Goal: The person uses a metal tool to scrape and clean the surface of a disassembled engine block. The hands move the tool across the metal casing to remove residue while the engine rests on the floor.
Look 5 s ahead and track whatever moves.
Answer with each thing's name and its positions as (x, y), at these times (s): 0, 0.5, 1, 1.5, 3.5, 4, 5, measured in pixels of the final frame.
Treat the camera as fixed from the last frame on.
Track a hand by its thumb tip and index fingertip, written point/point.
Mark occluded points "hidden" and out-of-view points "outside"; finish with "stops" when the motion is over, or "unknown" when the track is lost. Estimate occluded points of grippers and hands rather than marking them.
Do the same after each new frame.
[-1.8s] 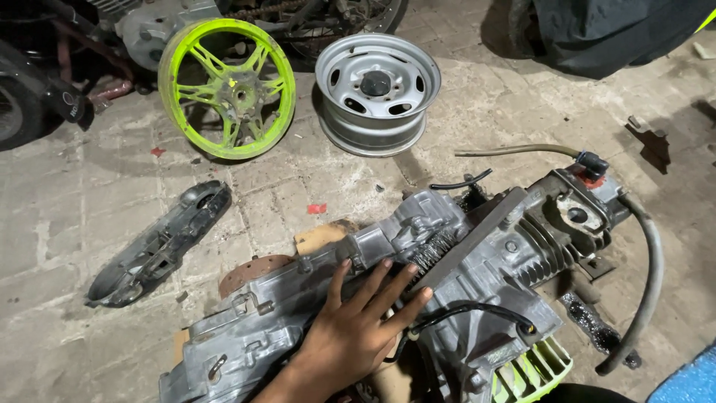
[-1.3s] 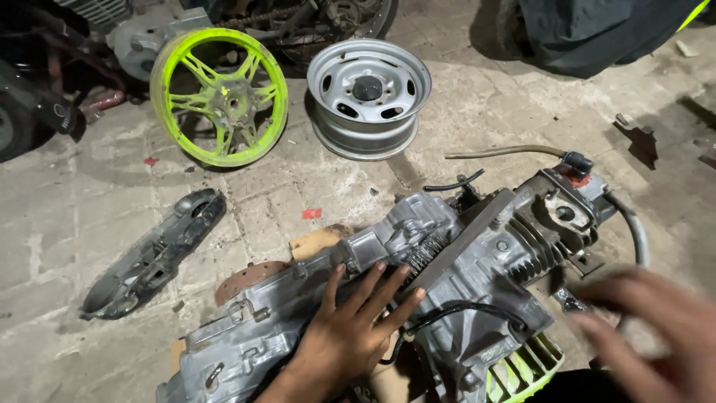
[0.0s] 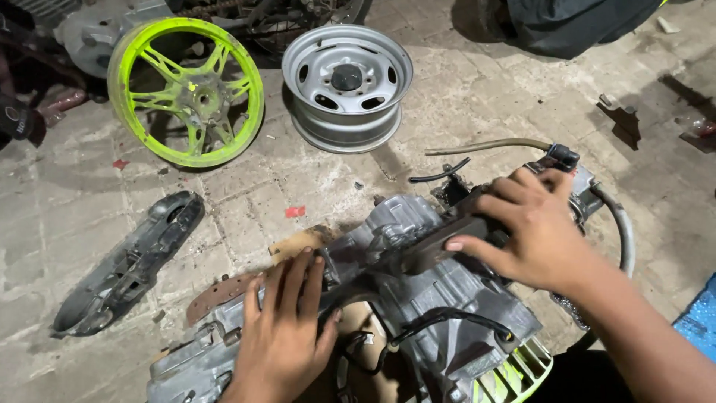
grey scooter engine block: (403, 282) (406, 281) (405, 283) (404, 284) (466, 375) (466, 375) (406, 303)
wooden-handled wire brush: (459, 237) (456, 239) (461, 243) (459, 248) hidden (427, 338) (427, 338)
left hand: (337, 313)/(314, 259) (334, 306)/(318, 255) (344, 310)/(317, 257) (350, 310)/(318, 256) outside outside (215, 310)/(238, 309)
right hand: (452, 252)/(471, 224) (450, 256)/(467, 222) (489, 235)/(498, 200) (512, 222)/(514, 206) outside/(470, 378) outside (275, 383)/(254, 390)

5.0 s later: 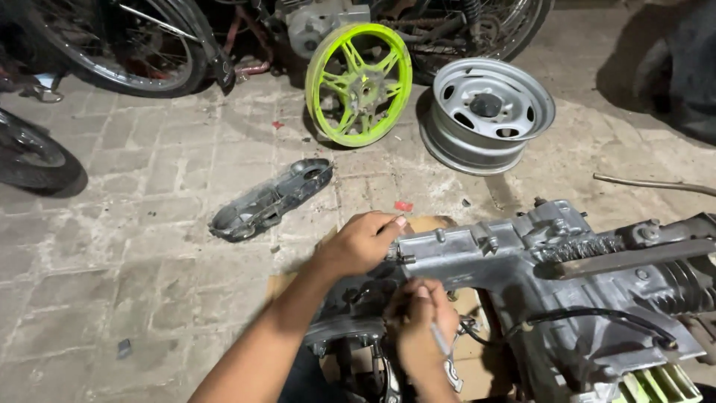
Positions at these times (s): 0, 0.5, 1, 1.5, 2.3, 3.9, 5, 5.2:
grey scooter engine block: (543, 280) (542, 281) (536, 279) (533, 278) (537, 280) (520, 290) (530, 285) (517, 288)
thin metal scraping tool: (433, 328) (444, 318) (455, 321) (446, 332) (447, 319) hidden (598, 304) (668, 253)
left hand: (397, 225)/(404, 235) (395, 229)/(390, 247) (396, 229)/(383, 250) (397, 229)/(383, 254) (396, 229)/(384, 251) (388, 238)/(385, 251) (391, 250)/(401, 238) (424, 271)/(428, 251)
right hand: (419, 298)/(402, 297) (431, 290)/(419, 285) (432, 296)/(414, 297) (430, 306)/(416, 303) (435, 301)/(418, 298) unknown

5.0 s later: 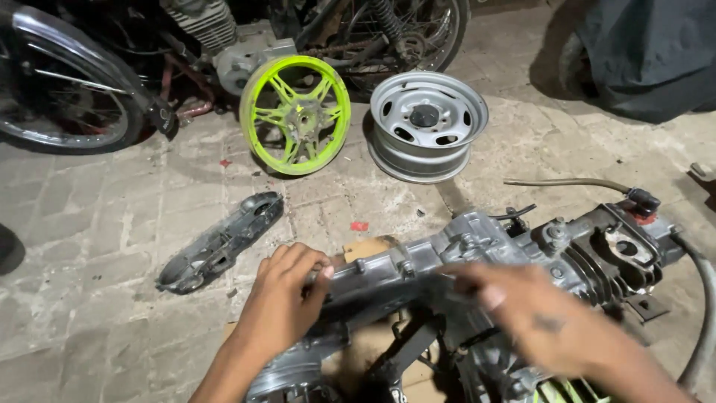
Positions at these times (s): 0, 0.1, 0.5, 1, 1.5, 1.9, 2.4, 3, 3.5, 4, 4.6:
grey scooter engine block: (464, 289) (456, 292) (472, 295) (475, 288) (473, 297) (475, 296) (504, 288) stops
thin metal scraping tool: (509, 306) (559, 247) (582, 246) (675, 297) (649, 293) (665, 301) (613, 307) (645, 311) (626, 321) (623, 324) (631, 328)
left hand: (325, 278)/(333, 264) (362, 293)/(363, 272) (437, 286)/(425, 244) (426, 280)/(415, 242) (404, 285)/(396, 253) (404, 282)/(396, 252) (492, 293)/(496, 241) (487, 288)/(497, 240) stops
right hand: (492, 280)/(439, 268) (545, 213)/(496, 252) (539, 228)/(542, 241) (623, 265)/(624, 271) (622, 263)/(629, 270) (619, 276)/(621, 280) (605, 286)/(595, 286) (628, 293)/(606, 293) (608, 303)/(589, 306) (606, 302)/(585, 307) (614, 302)/(591, 300)

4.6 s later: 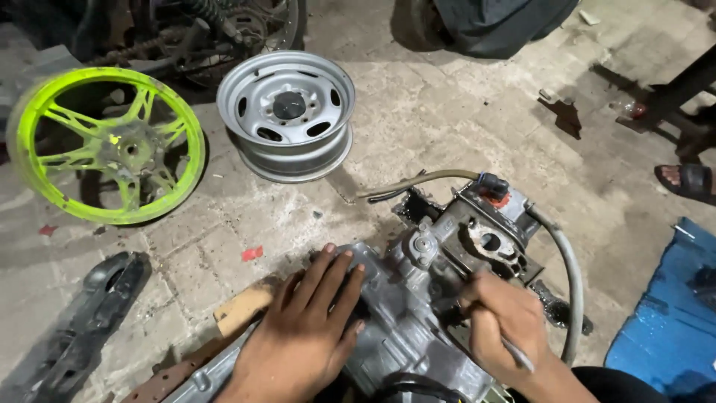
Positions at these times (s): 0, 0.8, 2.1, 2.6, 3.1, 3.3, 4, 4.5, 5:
thin metal scraping tool: (497, 334) (481, 322) (492, 329) (494, 335) (491, 331) (484, 328) (491, 328) (481, 322) (491, 313)

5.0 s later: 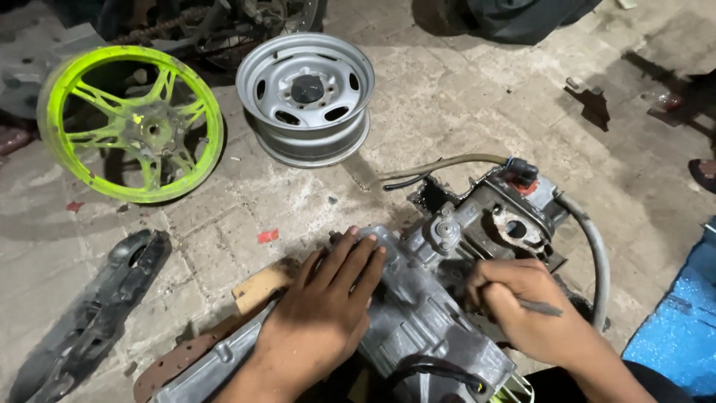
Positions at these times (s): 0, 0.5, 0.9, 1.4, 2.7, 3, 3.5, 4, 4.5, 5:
thin metal scraping tool: (512, 301) (506, 305) (517, 305) (514, 304) (511, 309) (501, 308) (514, 315) (512, 305) (520, 309) (502, 313)
right hand: (488, 287)/(476, 301) (495, 284)/(488, 303) (491, 290)/(488, 309) (488, 288)/(489, 309) (496, 284)/(491, 307) (485, 289)/(477, 306) (494, 291)/(479, 309) (497, 286)/(481, 300) (503, 287)/(481, 300) (489, 292)/(478, 309)

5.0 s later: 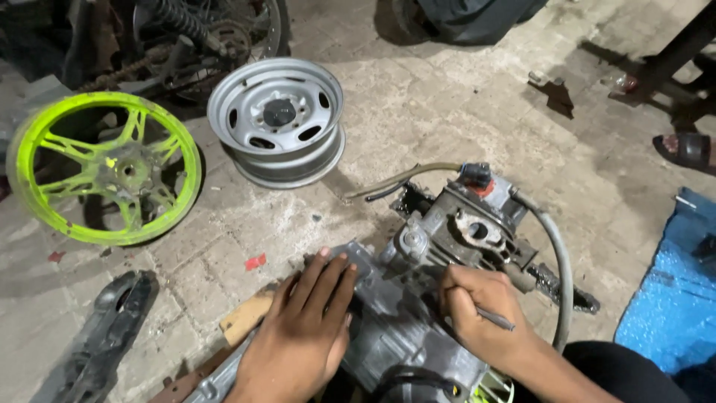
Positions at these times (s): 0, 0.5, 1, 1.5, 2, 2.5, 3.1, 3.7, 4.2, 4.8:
thin metal scraping tool: (473, 308) (473, 313) (471, 315) (471, 311) (480, 318) (474, 317) (480, 321) (476, 318) (485, 314) (486, 313)

